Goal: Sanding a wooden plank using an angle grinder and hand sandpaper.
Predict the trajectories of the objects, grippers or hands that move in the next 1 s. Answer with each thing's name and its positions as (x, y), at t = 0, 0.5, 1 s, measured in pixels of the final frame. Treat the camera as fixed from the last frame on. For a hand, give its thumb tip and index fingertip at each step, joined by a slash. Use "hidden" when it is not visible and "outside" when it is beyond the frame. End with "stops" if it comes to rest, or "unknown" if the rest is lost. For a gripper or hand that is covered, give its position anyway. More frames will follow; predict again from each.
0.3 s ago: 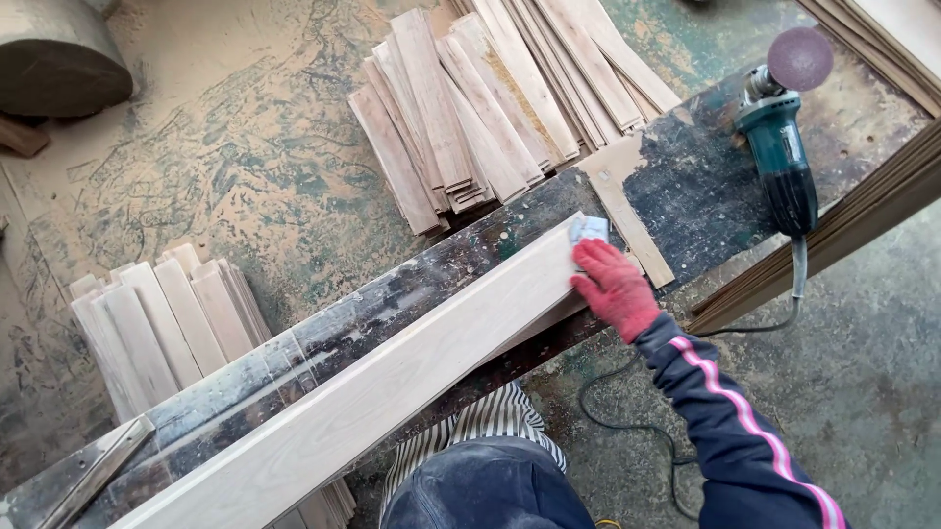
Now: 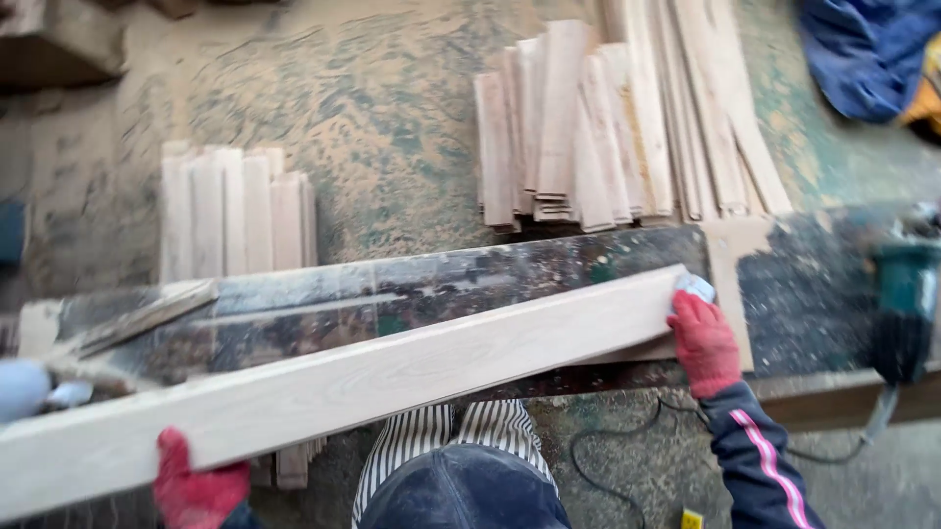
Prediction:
long wide pale wooden plank: (301, 397) (387, 430) hidden
small folded sandpaper piece: (694, 289) (722, 263) (762, 278)
left hand: (171, 441)/(180, 411) (233, 505)/(241, 490) unknown
right hand: (673, 318)/(677, 295) (713, 272)/(723, 267) (748, 330)/(781, 294)

